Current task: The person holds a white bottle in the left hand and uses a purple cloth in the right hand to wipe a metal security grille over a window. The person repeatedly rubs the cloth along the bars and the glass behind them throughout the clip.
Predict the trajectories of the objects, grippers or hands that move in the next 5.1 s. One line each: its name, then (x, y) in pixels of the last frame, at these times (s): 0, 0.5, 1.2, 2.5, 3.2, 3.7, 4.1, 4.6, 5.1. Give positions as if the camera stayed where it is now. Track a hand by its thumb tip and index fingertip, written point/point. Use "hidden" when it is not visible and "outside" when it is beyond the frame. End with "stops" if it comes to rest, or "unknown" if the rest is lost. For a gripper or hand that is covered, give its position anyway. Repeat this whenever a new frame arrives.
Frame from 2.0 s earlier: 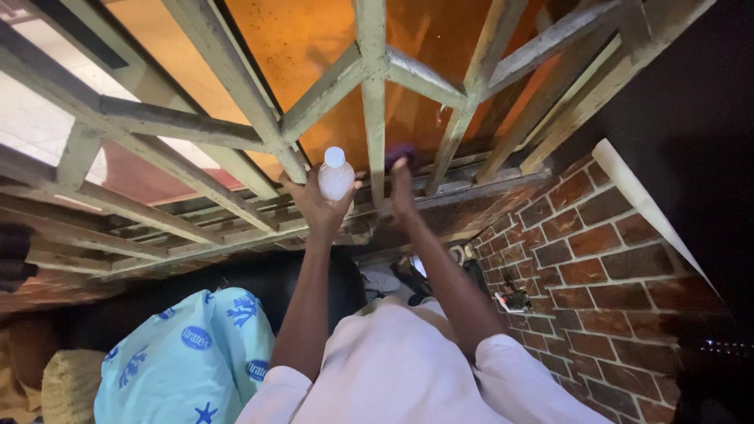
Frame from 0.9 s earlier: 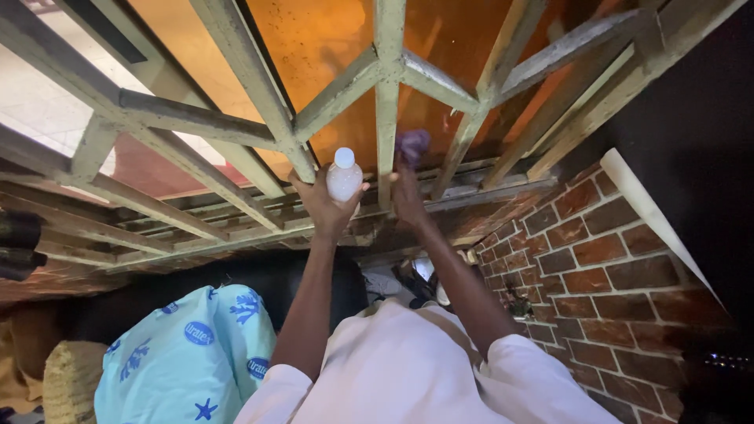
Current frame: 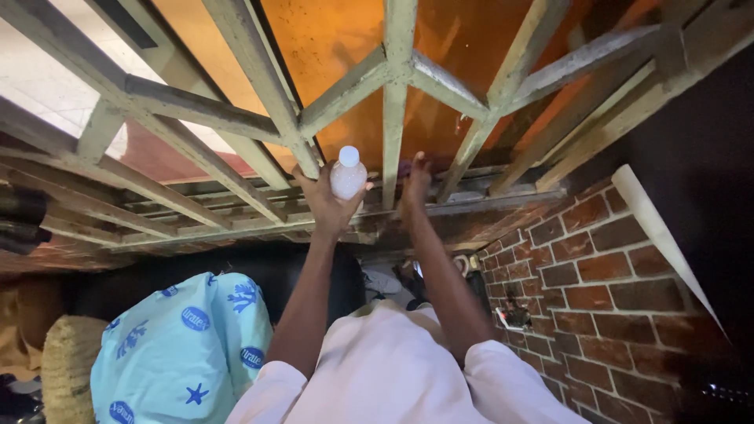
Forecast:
white plastic bottle: (348, 177) (349, 178) (350, 179) (296, 206) (294, 209) (318, 203) (307, 203) (317, 203) (313, 202)
purple cloth: (415, 168) (407, 176) (403, 148) (341, 182) (346, 148) (342, 170) (335, 119) (357, 120) (348, 159)
left hand: (371, 186)/(333, 159) (372, 185)/(334, 159) (371, 188)/(336, 160) (305, 211)/(285, 178) (307, 215)/(285, 175) (334, 216)/(320, 172) (313, 214)/(305, 172) (330, 216)/(323, 184) (325, 215)/(316, 175)
right hand: (421, 157)/(425, 158) (399, 176)/(410, 165) (403, 171)/(388, 153) (347, 184)/(354, 174) (322, 181)/(334, 143) (316, 218)/(319, 194) (312, 168)/(310, 132) (305, 174)/(320, 129) (320, 201)/(325, 175)

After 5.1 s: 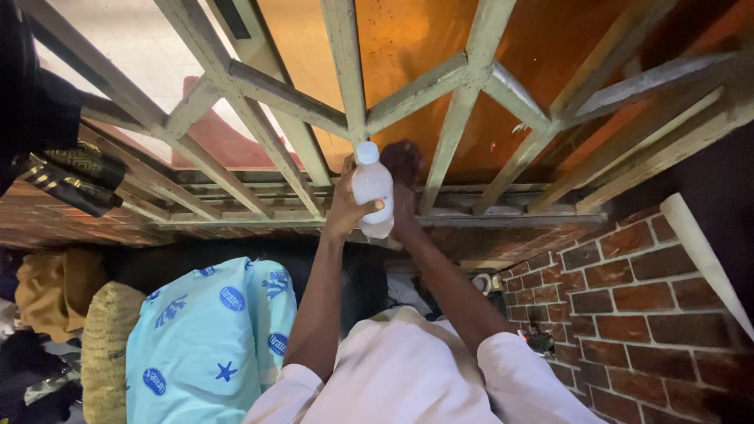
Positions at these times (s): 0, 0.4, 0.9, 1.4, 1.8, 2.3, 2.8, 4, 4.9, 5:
white plastic bottle: (372, 191) (372, 191) (372, 190) (378, 193) (374, 192) (365, 195) (357, 191) (360, 190) (381, 205) (381, 206)
purple cloth: (402, 158) (402, 159) (414, 130) (420, 131) (411, 177) (391, 166) (389, 179) (387, 143) (378, 153) (379, 170)
left hand: (384, 204)/(377, 167) (384, 204)/(379, 171) (380, 206)/(375, 168) (390, 208)/(384, 169) (385, 206)/(376, 166) (370, 211)/(373, 170) (363, 204)/(354, 166) (368, 204)/(365, 168) (395, 224)/(387, 185) (394, 223)/(384, 182)
right hand: (369, 194)/(377, 170) (373, 195)/(381, 175) (374, 165)/(382, 139) (377, 169)/(381, 145) (378, 201)/(383, 185) (384, 166)/(383, 158) (387, 175)/(391, 173) (393, 145)/(395, 143) (392, 161)/(388, 153) (380, 182)/(380, 176)

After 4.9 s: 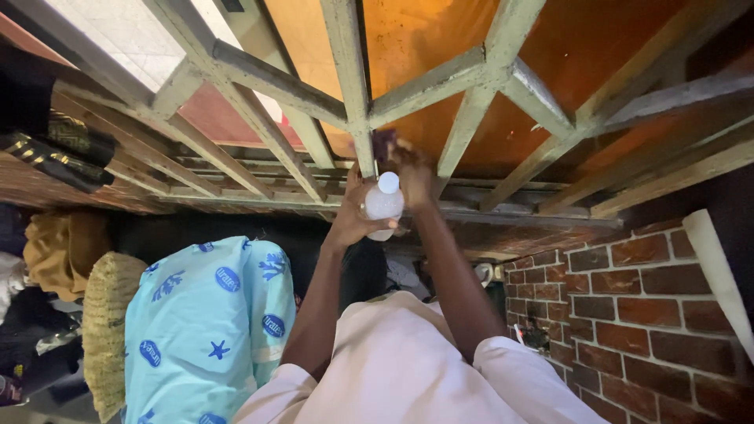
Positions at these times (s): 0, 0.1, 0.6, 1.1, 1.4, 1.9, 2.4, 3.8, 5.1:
purple cloth: (384, 145) (385, 161) (384, 143) (382, 147) (384, 146) (384, 133) (384, 141) (398, 163) (396, 155)
left hand: (397, 226)/(390, 183) (396, 225)/(387, 180) (400, 229)/(392, 186) (400, 226)/(391, 182) (398, 226)/(389, 183) (398, 228)/(387, 184) (393, 222)/(381, 177) (391, 217)/(382, 173) (387, 212)/(382, 176)
right hand: (398, 154)/(395, 144) (385, 174)/(385, 167) (399, 146)/(401, 133) (384, 155)/(393, 156) (377, 142)/(388, 156) (372, 122)/(376, 113) (373, 137)/(378, 136) (390, 164)/(396, 160) (413, 152)/(400, 155)

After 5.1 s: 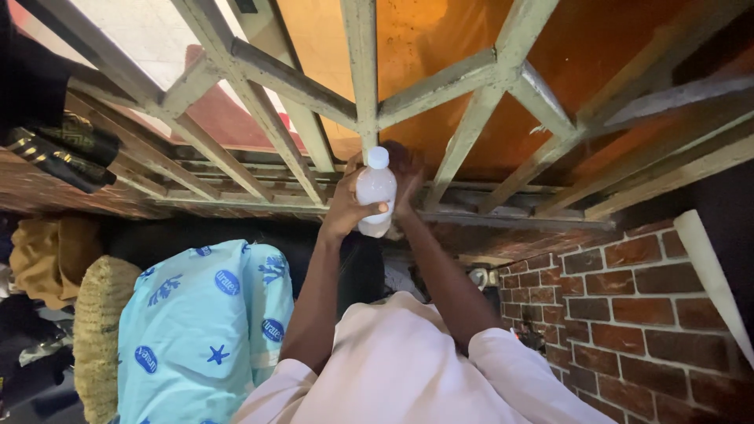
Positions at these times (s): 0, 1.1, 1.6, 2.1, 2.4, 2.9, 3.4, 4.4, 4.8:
purple cloth: (396, 155) (392, 156) (397, 134) (406, 126) (411, 120) (403, 131) (414, 127) (395, 132) (393, 141)
right hand: (413, 152)/(400, 155) (388, 154)/(389, 158) (396, 135)/(407, 123) (406, 134)/(415, 122) (403, 137)/(411, 118) (407, 129)/(403, 130) (392, 136)/(392, 130) (397, 136)/(402, 125) (397, 139)/(406, 133)

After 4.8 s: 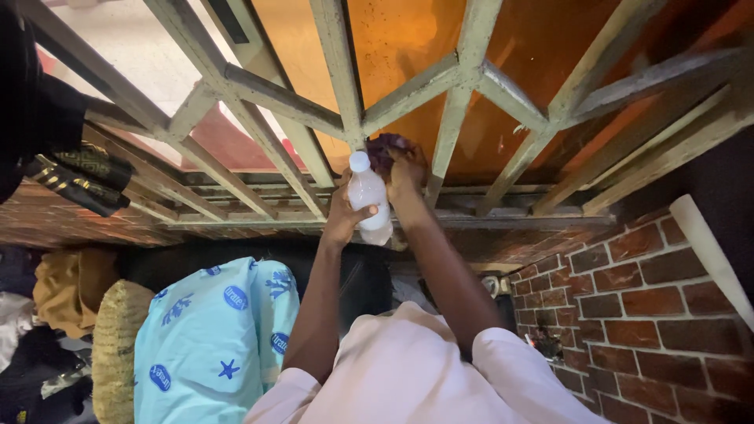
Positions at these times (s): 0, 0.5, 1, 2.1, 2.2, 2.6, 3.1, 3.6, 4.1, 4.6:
white plastic bottle: (368, 198) (369, 197) (367, 197) (368, 199) (367, 198) (371, 196) (367, 197) (364, 197) (351, 200) (347, 202)
purple cloth: (388, 150) (385, 147) (407, 136) (406, 78) (390, 90) (416, 81) (417, 138) (389, 160) (387, 161) (439, 130)
left hand: (378, 209)/(372, 180) (382, 210)/(376, 180) (380, 211)/(375, 180) (381, 212)/(374, 176) (379, 214)/(372, 175) (384, 211)/(379, 179) (379, 209)/(371, 179) (378, 210)/(354, 162) (361, 211)/(350, 172) (357, 214)/(353, 182)
right hand: (391, 148)/(399, 141) (394, 140)/(391, 141) (376, 143)/(391, 119) (370, 141)/(387, 108) (367, 157)/(378, 125) (386, 139)/(402, 108) (398, 163)/(409, 152) (388, 180)/(379, 163) (376, 199)/(376, 189) (409, 156)/(438, 134)

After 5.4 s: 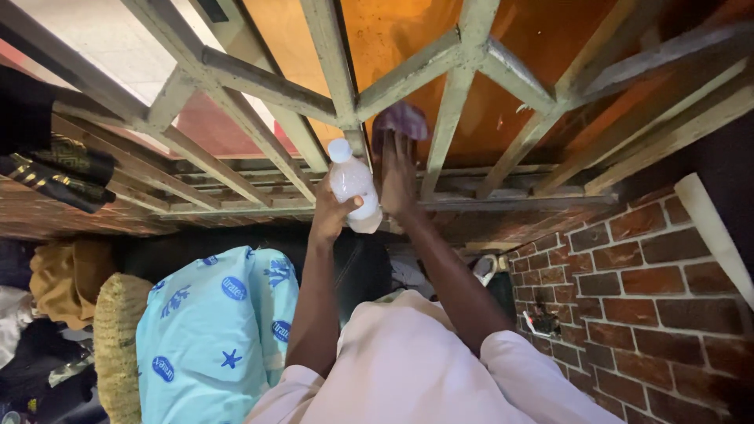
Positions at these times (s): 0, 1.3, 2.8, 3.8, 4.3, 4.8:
purple cloth: (401, 122) (384, 148) (371, 159) (376, 164) (377, 146) (379, 170)
right hand: (376, 164)/(392, 130) (378, 178)/(372, 158) (373, 155)/(374, 158) (369, 161)/(373, 159) (395, 130)/(388, 130) (379, 161)/(383, 162)

